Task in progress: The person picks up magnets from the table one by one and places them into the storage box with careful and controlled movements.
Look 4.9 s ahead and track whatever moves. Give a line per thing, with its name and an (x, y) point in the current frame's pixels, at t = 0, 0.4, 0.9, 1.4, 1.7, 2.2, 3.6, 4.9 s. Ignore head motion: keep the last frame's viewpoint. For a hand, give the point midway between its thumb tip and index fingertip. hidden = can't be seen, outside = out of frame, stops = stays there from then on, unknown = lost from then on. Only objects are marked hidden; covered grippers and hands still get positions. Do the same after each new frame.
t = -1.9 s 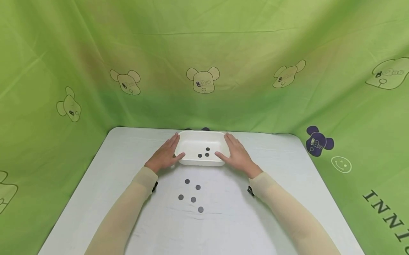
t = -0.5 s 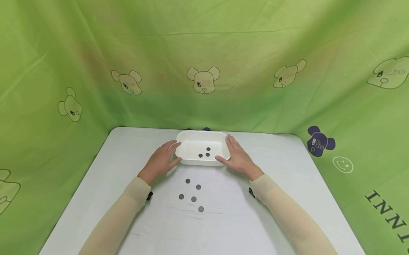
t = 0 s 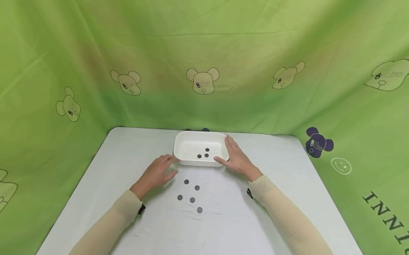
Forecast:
dark round magnet: (180, 198) (180, 198) (180, 198) (180, 198) (180, 198) (180, 199) (188, 172) (195, 150)
left hand: (189, 166) (193, 179) (194, 191) (191, 197) (191, 198) (190, 199) (199, 172) (205, 150)

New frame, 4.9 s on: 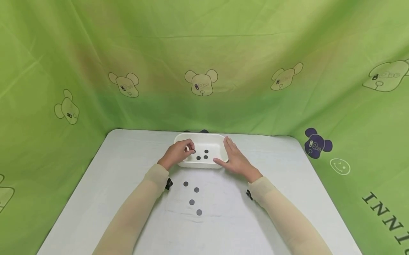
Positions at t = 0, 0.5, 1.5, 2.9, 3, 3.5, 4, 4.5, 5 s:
left hand: (204, 151) (206, 151) (205, 153) (204, 151) (204, 150) (201, 148) (198, 156) (195, 166) (196, 176)

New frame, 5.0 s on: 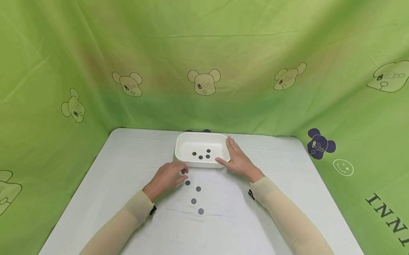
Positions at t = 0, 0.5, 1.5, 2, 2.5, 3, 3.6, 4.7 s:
dark round magnet: (188, 183) (188, 183) (188, 183) (188, 183) (188, 184) (190, 184) (192, 173) (195, 156)
left hand: (198, 175) (199, 181) (199, 183) (199, 183) (199, 185) (200, 183) (203, 174) (206, 155)

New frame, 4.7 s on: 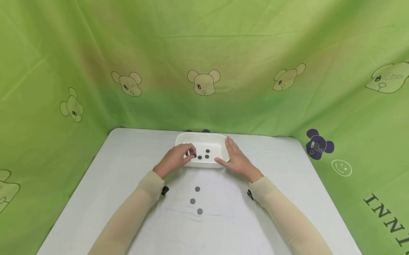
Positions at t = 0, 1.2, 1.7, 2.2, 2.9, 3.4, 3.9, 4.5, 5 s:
left hand: (205, 156) (203, 155) (203, 156) (203, 157) (203, 156) (204, 154) (204, 152) (203, 157) (202, 169)

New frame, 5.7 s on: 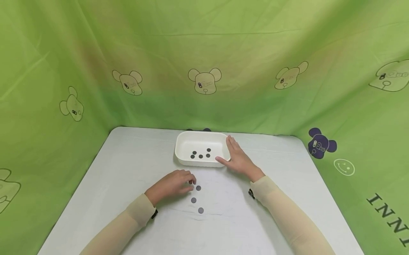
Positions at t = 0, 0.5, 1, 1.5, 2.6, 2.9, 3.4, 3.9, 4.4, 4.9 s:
dark round magnet: (194, 200) (194, 200) (194, 200) (194, 201) (194, 203) (195, 201) (195, 190) (193, 175) (194, 163) (198, 155)
left hand: (204, 186) (205, 198) (205, 199) (204, 201) (204, 203) (205, 201) (204, 189) (203, 175) (205, 162) (207, 155)

